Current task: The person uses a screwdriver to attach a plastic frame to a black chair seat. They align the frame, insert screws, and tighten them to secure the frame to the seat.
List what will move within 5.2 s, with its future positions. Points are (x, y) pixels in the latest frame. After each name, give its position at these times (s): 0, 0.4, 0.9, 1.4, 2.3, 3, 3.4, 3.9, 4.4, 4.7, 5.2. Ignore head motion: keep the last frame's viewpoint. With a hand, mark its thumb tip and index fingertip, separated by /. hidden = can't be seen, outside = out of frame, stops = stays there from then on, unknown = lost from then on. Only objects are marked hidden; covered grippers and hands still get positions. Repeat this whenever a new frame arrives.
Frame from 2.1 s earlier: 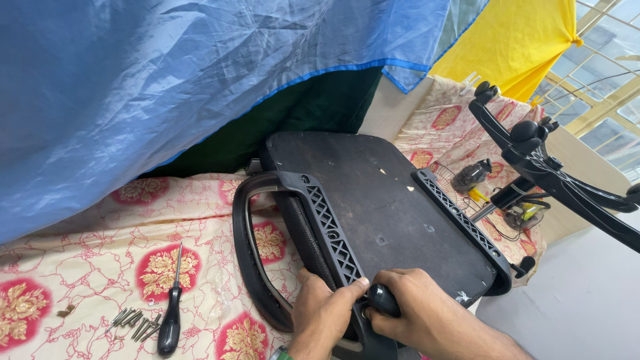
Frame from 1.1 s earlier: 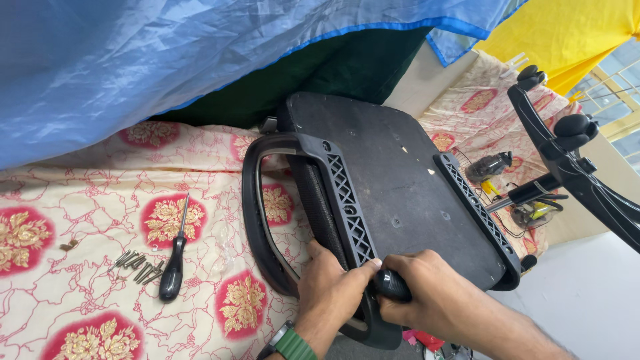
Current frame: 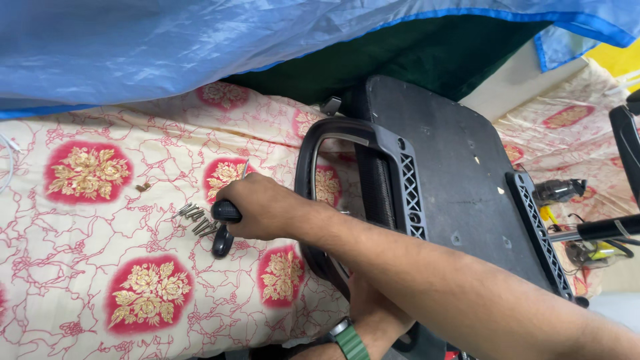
black chair seat: (455, 195) (455, 195) (455, 195) (455, 195) (466, 224) (458, 211) (464, 208) (464, 209) (466, 211) (460, 210) (411, 212)
black plastic armrest frame: (365, 200) (358, 200) (370, 230) (405, 218) (434, 236) (422, 211) (424, 205) (424, 210) (444, 214) (445, 220) (462, 217)
black plastic armrest frame: (540, 235) (540, 235) (540, 235) (540, 235) (557, 260) (557, 240) (559, 235) (562, 234) (556, 230) (550, 231) (533, 236)
black-handled screwdriver: (232, 211) (219, 215) (332, 140) (523, 246) hidden hidden hidden hidden hidden hidden hidden
left hand: (432, 277)/(409, 259) (431, 285)/(401, 259) (434, 280)/(376, 251) (437, 267)/(390, 240) (429, 251)/(395, 243) (427, 243)/(380, 238) (420, 233)/(393, 227) (421, 250)/(388, 215) (436, 251)/(412, 249) (436, 259)/(412, 245) (451, 250)/(424, 234)
right hand: (233, 224)/(227, 214) (220, 229)/(215, 220) (293, 160)/(291, 134) (497, 200)/(497, 207) (529, 202)/(503, 211) (512, 202)/(500, 208) (512, 199)/(498, 202) (511, 197)/(497, 200) (508, 195)/(496, 197) (500, 196)/(489, 199) (491, 201)/(477, 207)

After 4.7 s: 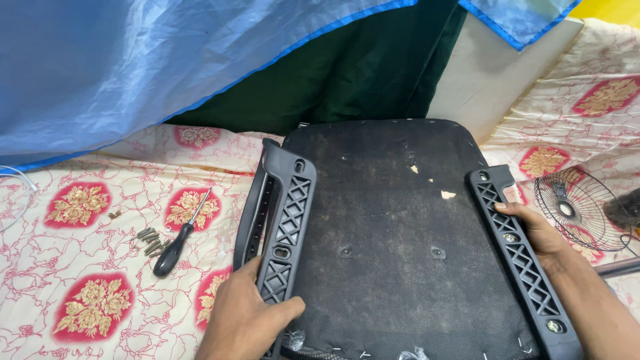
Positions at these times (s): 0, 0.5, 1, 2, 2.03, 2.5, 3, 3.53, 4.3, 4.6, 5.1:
black chair seat: (390, 235) (379, 240) (377, 242) (371, 241) (370, 241) (369, 240) (372, 239) (382, 231) (396, 242) (397, 257) (361, 269)
black plastic armrest frame: (270, 250) (237, 245) (136, 255) (138, 252) (136, 252) (142, 247) stops
black plastic armrest frame: (520, 258) (499, 267) (493, 265) (486, 265) (485, 266) (489, 268) (495, 271) (507, 271) (511, 355) outside outside
left hand: (295, 298)/(281, 281) (274, 287)/(264, 267) (208, 294)/(171, 292) (209, 289)/(179, 290) (209, 288)/(178, 292) (283, 244)/(252, 246) (285, 228)/(267, 259) (290, 211)/(263, 237) (283, 166)/(249, 190) (293, 162)/(256, 178) (305, 159)/(273, 168)
right hand: (499, 210)/(487, 215) (487, 218)/(474, 227) (484, 215)/(473, 226) (481, 217)/(471, 226) (481, 217)/(471, 226) (486, 212)/(470, 224) (480, 195)/(475, 217) (498, 199)/(495, 211) (528, 258)/(510, 263) (530, 291)/(513, 293) (483, 356)/outside

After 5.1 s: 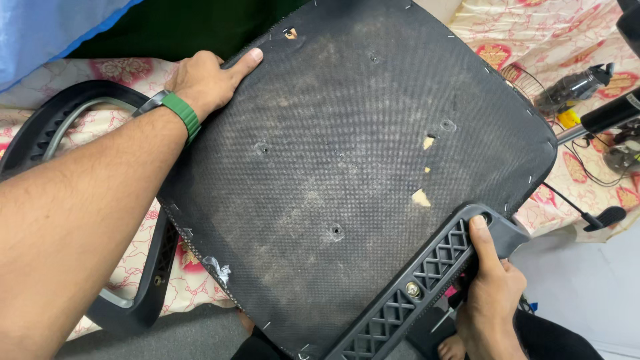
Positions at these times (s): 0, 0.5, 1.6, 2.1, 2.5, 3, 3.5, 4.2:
black chair seat: (350, 160) (327, 185) (316, 199) (320, 207) (317, 205) (316, 200) (312, 193) (301, 202)
black plastic armrest frame: (415, 292) (327, 311) (327, 265) (331, 298) (309, 309) stops
black-handled screwdriver: hidden (421, 343) (439, 330) hidden hidden hidden hidden hidden
left hand: (261, 59)/(225, 82) (280, 72)/(244, 72) (282, 94)/(248, 115) (284, 98)/(249, 131) (282, 95)/(251, 114) (234, 182)/(194, 174) (226, 267)/(198, 300) (193, 253)/(169, 299)
right hand: (479, 223)/(467, 233) (432, 277)/(417, 290) (434, 275)/(408, 300) (443, 295)/(445, 323) (416, 192)/(444, 165) (398, 183)/(426, 155) (397, 171)/(426, 176) (402, 173)/(436, 186)

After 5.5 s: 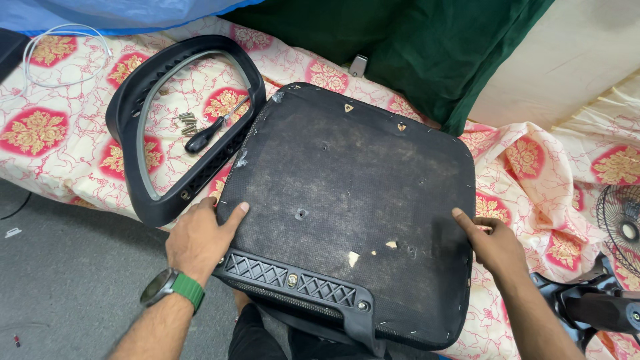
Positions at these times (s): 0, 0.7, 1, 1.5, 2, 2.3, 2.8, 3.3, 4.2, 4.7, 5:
black chair seat: (350, 205) (343, 212) (344, 214) (343, 213) (341, 207) (336, 207) (331, 208) (335, 207) (329, 212) stops
black plastic armrest frame: (295, 295) (285, 299) (283, 300) (285, 300) (287, 296) (286, 295) (283, 296) (287, 298) (278, 301) (273, 305) (268, 307)
black-handled screwdriver: hidden (409, 212) (395, 214) (376, 204) (308, 206) (274, 215) (231, 229) (221, 231) (175, 257) (188, 261) (185, 266)
left hand: (249, 207)/(214, 206) (212, 242)/(197, 270) (207, 245)/(219, 266) (213, 246)/(222, 272) (213, 246)/(241, 274) (206, 245)/(241, 263) (200, 246)/(248, 261) (203, 248)/(248, 263) (203, 248)/(249, 265) (201, 247)/(245, 268) (201, 248)/(244, 268)
right hand: (453, 216)/(476, 230) (377, 194)/(391, 227) (360, 207)/(374, 222) (356, 212)/(361, 195) (297, 208)/(299, 175) (269, 219)/(278, 178) (225, 233)/(229, 193) (210, 237)/(214, 199) (167, 275)/(151, 222) (173, 277)/(171, 231) (173, 282)/(170, 233)

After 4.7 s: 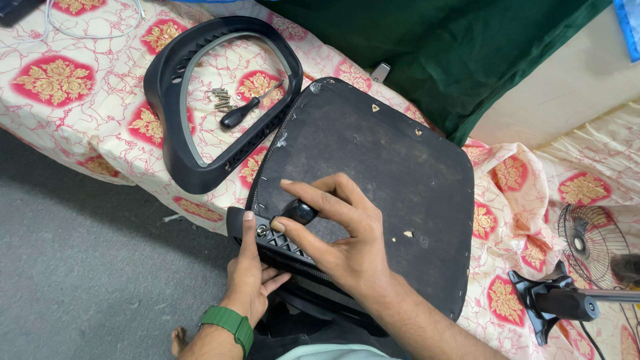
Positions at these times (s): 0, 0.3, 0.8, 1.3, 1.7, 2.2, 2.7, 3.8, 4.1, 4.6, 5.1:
black-handled screwdriver: (296, 213) (294, 217) (301, 214) (298, 205) (298, 203) (295, 201) (300, 194) (278, 201) (277, 207) (283, 210) (281, 195)
left hand: (246, 216)/(273, 244) (246, 218)/(273, 244) (246, 217)/(272, 246) (246, 218)/(267, 249) (236, 219)/(264, 249) (241, 218)/(267, 243) (243, 219)/(271, 246) (251, 200)/(232, 216) (251, 202)/(232, 219) (252, 204)/(227, 217) (273, 227)/(270, 211)
right hand: (277, 228)/(285, 184) (278, 231)/(286, 185) (292, 223)/(298, 175) (287, 210)/(297, 166) (283, 209)/(294, 166) (284, 207)/(284, 170) (288, 195)/(296, 177) (272, 215)/(309, 198) (278, 223)/(308, 203) (278, 228)/(306, 202) (256, 194)/(289, 191)

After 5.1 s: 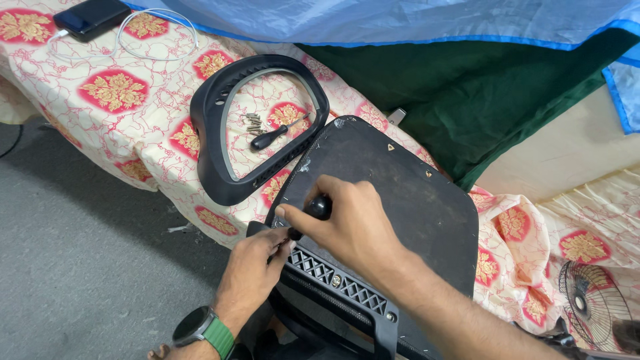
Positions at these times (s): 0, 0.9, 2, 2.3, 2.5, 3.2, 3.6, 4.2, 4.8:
black plastic armrest frame: (328, 300) (326, 302) (323, 297) (330, 288) (332, 287) (347, 297) (344, 290) (338, 286) (334, 289)
black-handled screwdriver: (310, 214) (304, 222) (303, 240) (304, 249) (309, 247) (326, 240) (327, 231) (325, 231) (322, 221)
left hand: (292, 246)/(291, 231) (303, 248)/(294, 220) (301, 251)/(300, 232) (299, 262)/(299, 244) (299, 262)/(303, 238) (305, 251)/(304, 218) (309, 251)/(311, 219) (306, 251)/(310, 222) (257, 222)/(278, 193)
right hand: (288, 210)/(316, 212) (291, 235)/(295, 202) (304, 253)/(299, 211) (289, 266)/(296, 224) (291, 263)/(301, 217) (326, 251)/(326, 216) (316, 241)/(324, 209) (314, 247)/(319, 209) (325, 231)/(326, 200)

